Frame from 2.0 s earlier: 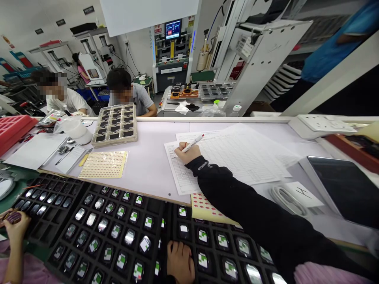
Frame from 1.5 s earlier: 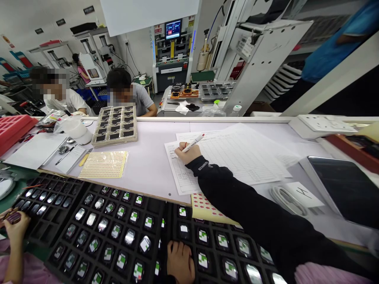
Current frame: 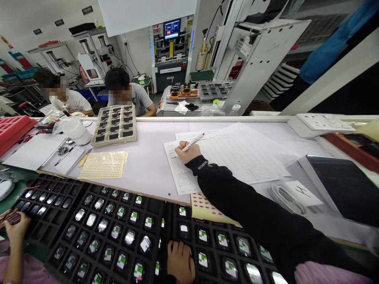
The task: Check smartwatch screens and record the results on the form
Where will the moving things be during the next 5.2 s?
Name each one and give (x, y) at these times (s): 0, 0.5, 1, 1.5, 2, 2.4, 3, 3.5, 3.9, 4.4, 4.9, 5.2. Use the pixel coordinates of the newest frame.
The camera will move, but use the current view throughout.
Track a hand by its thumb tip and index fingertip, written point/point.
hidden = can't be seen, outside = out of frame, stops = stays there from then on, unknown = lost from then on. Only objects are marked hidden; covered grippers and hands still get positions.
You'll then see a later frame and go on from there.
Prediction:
white pen with red tip: (194, 142) (206, 137) (216, 143) (213, 144) (213, 142) (212, 142) (220, 139) (218, 138) (218, 138) (218, 138) (212, 141) (211, 141)
left hand: (187, 257)/(191, 256) (188, 258)/(191, 255) (92, 250)/(89, 234) (192, 258)/(196, 255) (188, 257)/(191, 256) (188, 257)/(190, 255) (188, 257)/(192, 256) (186, 256)/(190, 254) stops
right hand: (178, 149)/(186, 151) (189, 144)/(196, 147) (187, 142)/(193, 148) (185, 146)/(194, 150) (185, 144)/(197, 152) (186, 144)/(197, 152) (194, 140)/(203, 149) (198, 142)/(206, 148) (198, 142)/(206, 148) (196, 142)/(205, 149) (189, 145)/(199, 150) (190, 146)/(199, 150)

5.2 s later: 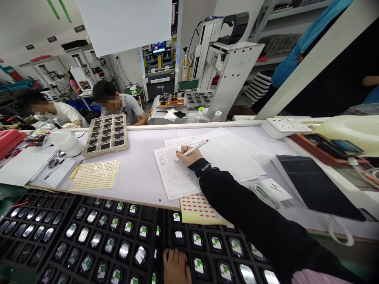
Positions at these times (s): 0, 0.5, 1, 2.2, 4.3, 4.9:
white pen with red tip: (196, 148) (196, 147) (197, 147) (198, 144) (215, 164) (215, 164)
left hand: (183, 266)/(186, 262) (184, 266)/(187, 264) (183, 267)/(190, 263) (184, 266)/(186, 263) outside outside
right hand: (177, 153)/(186, 156) (177, 153)/(186, 156) (178, 151)/(186, 155) (183, 152)/(191, 154) outside outside

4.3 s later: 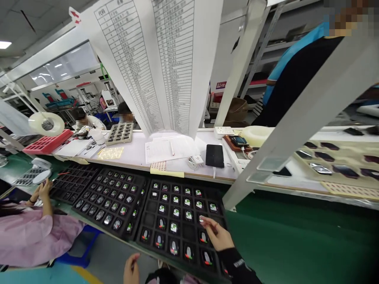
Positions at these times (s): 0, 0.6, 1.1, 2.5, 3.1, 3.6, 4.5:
smartwatch with green and white label: (162, 208) (162, 208) (162, 208) (167, 207) (167, 203) (167, 214) (187, 229)
smartwatch with green and white label: (174, 227) (174, 227) (174, 227) (176, 223) (182, 219) (185, 219) (206, 234)
left hand: (138, 258)/(141, 255) (157, 264)/(160, 252) (160, 275)/(161, 252) (165, 213)/(169, 204) (168, 209)/(166, 199) (166, 211)/(167, 206) (184, 228)/(186, 218)
right hand: (207, 224)/(202, 218) (241, 271)/(235, 261) (244, 273)/(238, 264) (176, 218)/(176, 220) (186, 214)/(182, 213) (185, 212)/(182, 210) (202, 234)/(198, 222)

